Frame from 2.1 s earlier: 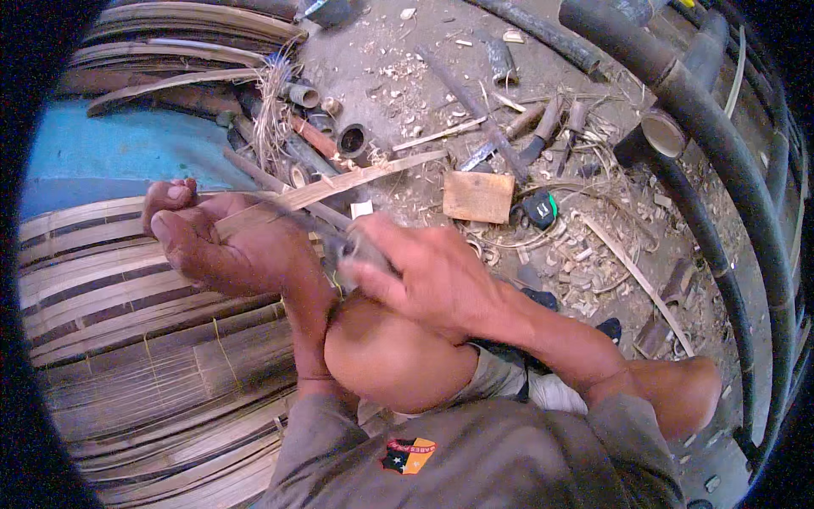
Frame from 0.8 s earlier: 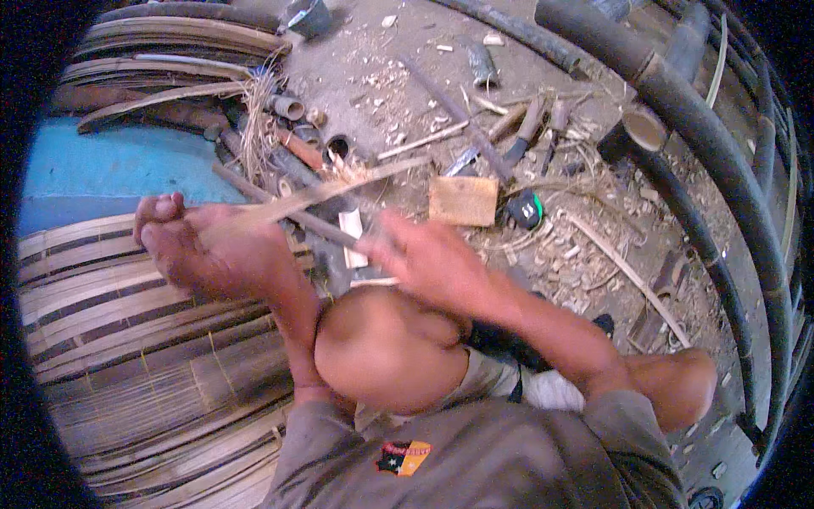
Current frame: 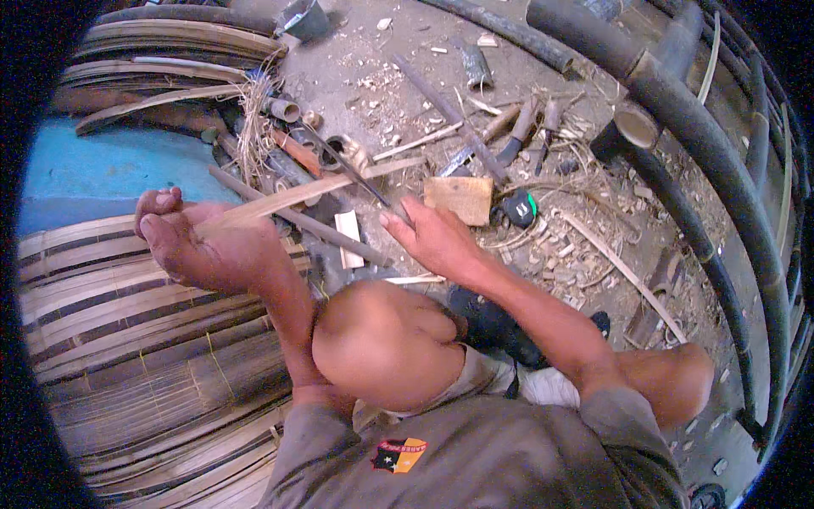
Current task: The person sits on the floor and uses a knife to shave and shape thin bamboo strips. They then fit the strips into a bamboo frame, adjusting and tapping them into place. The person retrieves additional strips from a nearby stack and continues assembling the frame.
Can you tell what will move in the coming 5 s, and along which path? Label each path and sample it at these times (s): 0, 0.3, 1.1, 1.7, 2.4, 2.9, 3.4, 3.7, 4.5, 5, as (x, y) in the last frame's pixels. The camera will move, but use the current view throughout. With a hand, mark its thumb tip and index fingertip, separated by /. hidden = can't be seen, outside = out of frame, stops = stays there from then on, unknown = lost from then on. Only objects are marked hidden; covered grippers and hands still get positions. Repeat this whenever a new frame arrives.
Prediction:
thin shaved bamboo strip: (308, 192) (304, 201) (309, 194) (311, 191) (328, 207) (353, 202) (356, 218) (354, 213) stops
long dark-bladed knife: (362, 182) (354, 213) (372, 186) (370, 179) (384, 187) (397, 189) (409, 182) (332, 223) (427, 205) (455, 198)
left hand: (145, 226)/(164, 207) (155, 229)/(182, 224) (151, 241)/(163, 213) (147, 235)/(171, 215) unknown
right hand: (383, 234)/(403, 222) (384, 227)/(403, 216) (393, 221)/(416, 206) (391, 213)/(413, 211) (419, 246)/(446, 231) (432, 257)/(459, 245) (430, 238)/(452, 233) (407, 264)/(437, 251) (434, 246)/(453, 236) (465, 221)/(477, 221)

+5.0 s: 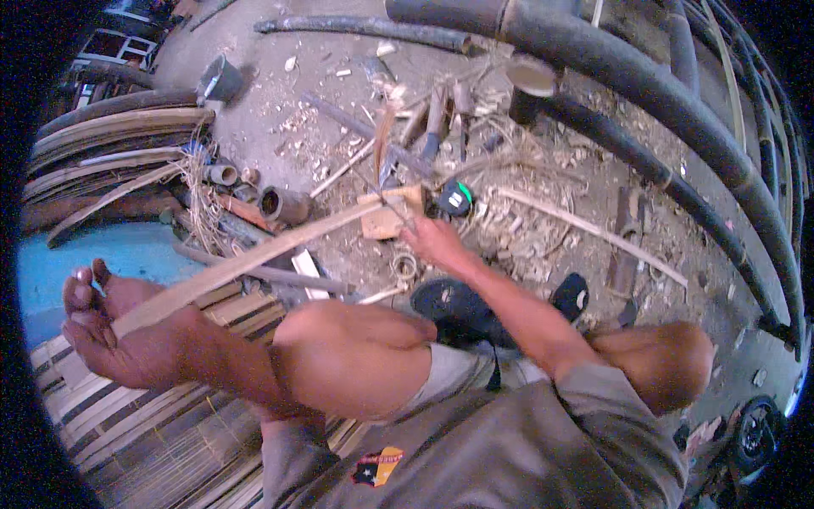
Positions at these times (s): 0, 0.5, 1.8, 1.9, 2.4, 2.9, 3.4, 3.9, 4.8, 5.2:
thin shaved bamboo strip: (265, 251) (265, 241) (259, 307) (256, 304) (246, 318) (253, 314) (261, 311) (269, 322) (263, 322) (260, 318)
long dark-bladed knife: (385, 204) (399, 189) (256, 290) (332, 232) (321, 239) (308, 277) (319, 298) (232, 326) (309, 285) (349, 238)
left hand: (73, 335)/(74, 293) (73, 332)/(73, 292) (132, 374)/(190, 364) (131, 375)/(196, 359) (128, 384)/(193, 359) (135, 379)/(194, 360) (135, 381)/(205, 362) (135, 392)/(199, 382) (135, 393)/(197, 386) (134, 396)/(192, 387)
right hand: (400, 222)/(415, 218) (412, 233)/(420, 236) (343, 331)/(370, 299) (374, 284)/(399, 268) (365, 290)/(389, 277) (350, 326)/(375, 297) (348, 320)/(370, 283) (331, 361)/(344, 321) (352, 294)/(375, 275) (366, 265)/(388, 253)

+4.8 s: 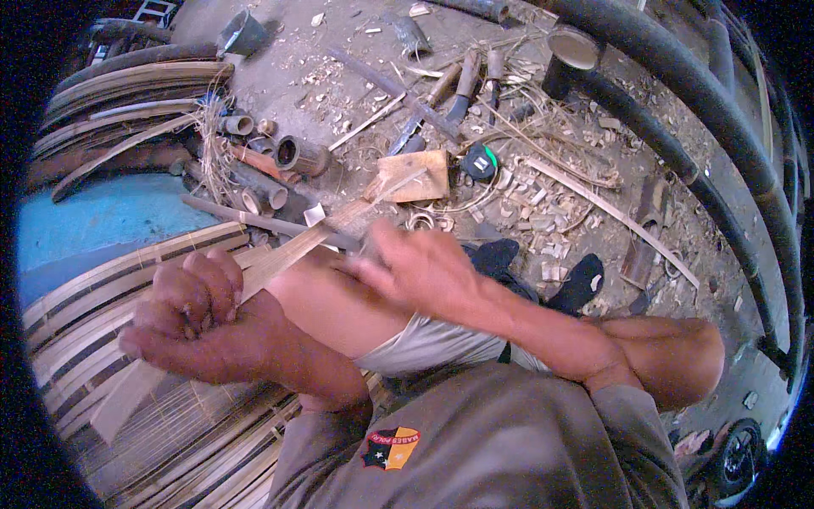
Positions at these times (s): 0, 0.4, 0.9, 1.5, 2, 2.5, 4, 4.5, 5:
thin shaved bamboo strip: (273, 263) (269, 259) (274, 254) (268, 253) (284, 229) (292, 206) (295, 203) (291, 211) (294, 203)
long dark-bladed knife: (324, 235) (371, 190) (328, 228) (379, 177) (331, 193) (401, 159) (419, 169) (392, 177) (335, 201)
left hand: (116, 338)/(188, 333) (116, 341)/(182, 335) (118, 338)/(184, 335) (116, 332)/(177, 322) (101, 312)/(173, 306) (98, 283)/(163, 290) (101, 278)/(150, 276) (109, 287)/(152, 288) (101, 268)/(150, 281)
right hand: (370, 249)/(395, 231) (387, 220)/(411, 210) (363, 245)/(387, 227) (399, 211)/(420, 204) (375, 236)/(397, 218) (409, 198)/(428, 193) (425, 190)/(437, 187) (401, 199)/(413, 185) (388, 223)/(399, 202)

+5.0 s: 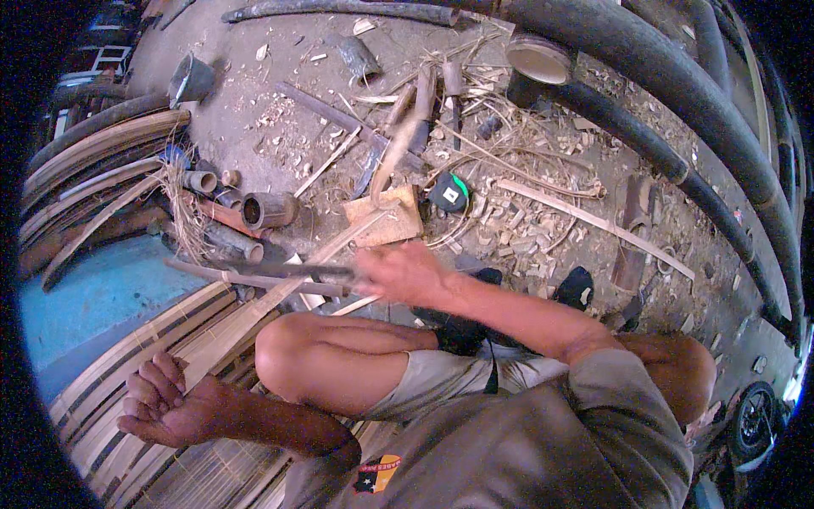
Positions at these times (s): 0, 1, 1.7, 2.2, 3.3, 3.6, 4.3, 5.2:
thin shaved bamboo strip: (261, 309) (259, 313) (211, 182) (256, 192) (255, 173) (263, 163) outside (780, 163)
long dark-bladed knife: (305, 270) (389, 219) (451, 193) (408, 199) (391, 198) (397, 204) (462, 227) (462, 227)
left hand: (117, 417)/(160, 417) (123, 415)/(164, 405) (262, 178)/(279, 170) (246, 195)/(259, 183) (276, 181)/(292, 172) (288, 182)/(304, 175) (312, 177)/(349, 163) (406, 100)/(473, 108)
right hand: (362, 283)/(370, 259) (410, 236)/(425, 225) (458, 233)/(475, 218) (412, 250)/(419, 240) (411, 247)/(417, 259) (410, 246)/(416, 256) (517, 163)/(506, 179) (702, 237)/(683, 237)

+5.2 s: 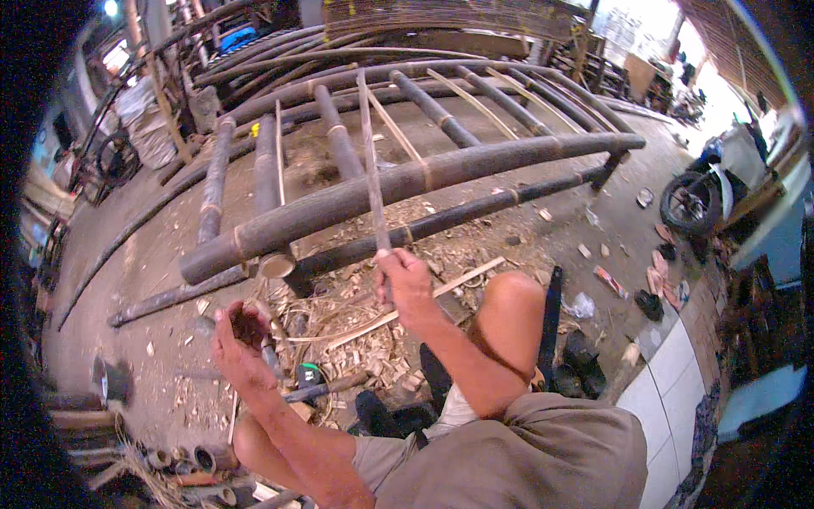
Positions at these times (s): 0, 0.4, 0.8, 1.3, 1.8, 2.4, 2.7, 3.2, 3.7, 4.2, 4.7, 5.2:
thin shaved bamboo strip: (373, 172) (549, 101) (424, 91) (388, 98) (325, 116) (307, 122) (311, 117) (316, 104) (300, 105) (296, 109) (284, 116) (250, 149)
left hand: (218, 311)/(241, 304) (269, 186)/(279, 194) (288, 207)/(279, 222) (292, 212)/(280, 222) (283, 208)/(278, 214) (273, 212)/(269, 217) (282, 208)/(272, 226) (273, 210)/(261, 228) (274, 214)/(261, 225) (269, 217)/(259, 228) (268, 219)/(260, 230) (264, 224)/(259, 233)
right hand: (380, 253)/(378, 265) (526, 187)/(516, 191) (444, 146)/(443, 159) (415, 157)/(422, 166) (350, 177)/(359, 186) (343, 178)/(352, 185) (341, 179)/(349, 185) (338, 176)/(345, 182) (333, 181)/(339, 183) (331, 184)/(337, 186) (332, 188)/(337, 189) (326, 203)/(329, 201)

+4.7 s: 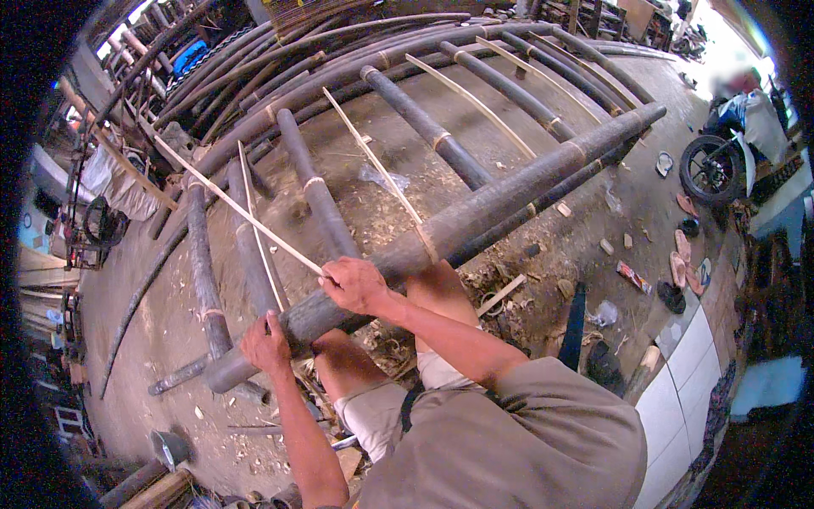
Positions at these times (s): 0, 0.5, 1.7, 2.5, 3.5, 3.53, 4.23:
thin shaved bamboo strip: (239, 210) (219, 268) (230, 338) (227, 349) (228, 341) (226, 345) (227, 336)
left hand: (268, 314)/(264, 321) (266, 319)/(264, 322) (236, 337)/(242, 336) (227, 340)/(230, 342) (232, 337)/(240, 340) (229, 338)/(237, 341) (231, 330)/(238, 330)
right hand: (323, 280)/(329, 276) (322, 303)/(325, 296) (459, 177)/(482, 162) (442, 178)/(459, 164) (450, 177)/(469, 158) (446, 178)/(464, 157) (457, 177)/(464, 143)

